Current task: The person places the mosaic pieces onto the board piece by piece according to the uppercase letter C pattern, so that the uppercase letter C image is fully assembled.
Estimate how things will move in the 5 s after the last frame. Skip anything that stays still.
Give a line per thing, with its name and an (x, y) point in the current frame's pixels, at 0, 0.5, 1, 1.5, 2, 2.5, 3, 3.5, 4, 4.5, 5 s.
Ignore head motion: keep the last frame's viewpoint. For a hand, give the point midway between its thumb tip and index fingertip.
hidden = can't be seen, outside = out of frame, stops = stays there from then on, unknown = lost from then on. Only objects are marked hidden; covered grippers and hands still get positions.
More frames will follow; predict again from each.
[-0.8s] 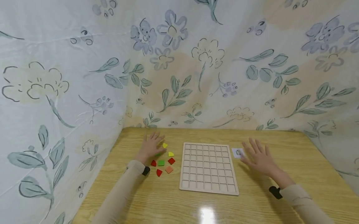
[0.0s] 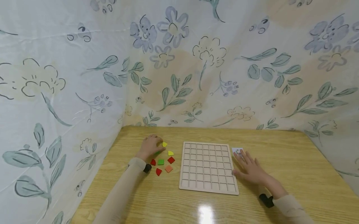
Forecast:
yellow quarter-circle mosaic piece: (164, 144) (165, 144) (166, 144) (166, 144) (166, 144) (170, 145) (178, 146) (185, 147) (192, 149) (196, 150) (199, 151)
left hand: (165, 145) (165, 146) (166, 145) (166, 145) (166, 146) (170, 147) (179, 149) (186, 149) (192, 151) (197, 152) (199, 153)
right hand: (236, 163) (234, 169) (234, 170) (235, 173) (235, 173) unknown

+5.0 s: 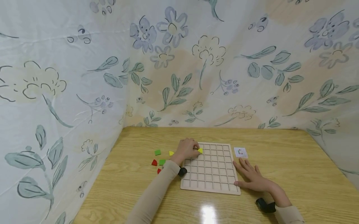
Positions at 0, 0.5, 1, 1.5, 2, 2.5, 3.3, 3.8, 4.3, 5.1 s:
left hand: (201, 152) (202, 152) (202, 153) (201, 152) (198, 151) (193, 151) (179, 157) (175, 162) (172, 163) (178, 160)

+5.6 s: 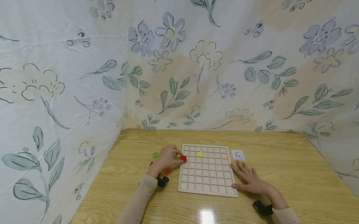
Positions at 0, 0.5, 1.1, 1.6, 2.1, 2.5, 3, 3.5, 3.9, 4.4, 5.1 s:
red square mosaic piece: (183, 159) (189, 156) (196, 153) (202, 153) (205, 154) stops
left hand: (184, 160) (190, 158) (197, 154) (203, 154) (206, 154) (206, 154) (206, 154) (201, 154) (195, 154) (184, 154) (171, 155)

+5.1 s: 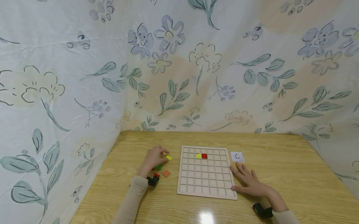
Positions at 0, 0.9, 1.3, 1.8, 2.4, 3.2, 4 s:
yellow quarter-circle mosaic piece: (169, 157) (174, 157) (179, 156) (186, 157) (196, 157) (209, 156) (211, 157)
left hand: (170, 157) (174, 157) (180, 157) (187, 158) (198, 157) (209, 156) (211, 157)

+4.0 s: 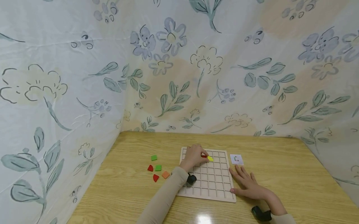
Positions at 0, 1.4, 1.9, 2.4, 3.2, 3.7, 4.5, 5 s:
green square mosaic piece: (154, 157) (154, 157) (154, 157) (154, 157) (154, 157) (154, 157) (159, 156) (169, 155)
left hand: (211, 159) (206, 158) (197, 156) (183, 155) (163, 157) (155, 158) (159, 156) (170, 156)

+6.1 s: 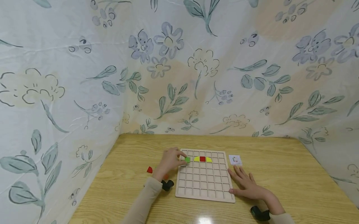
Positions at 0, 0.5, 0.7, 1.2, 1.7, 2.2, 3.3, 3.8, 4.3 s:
green square mosaic piece: (187, 160) (193, 162) (195, 163) stops
left hand: (188, 161) (194, 163) (196, 163) (198, 164) (198, 164) (197, 165) (183, 163) (170, 164) (160, 167)

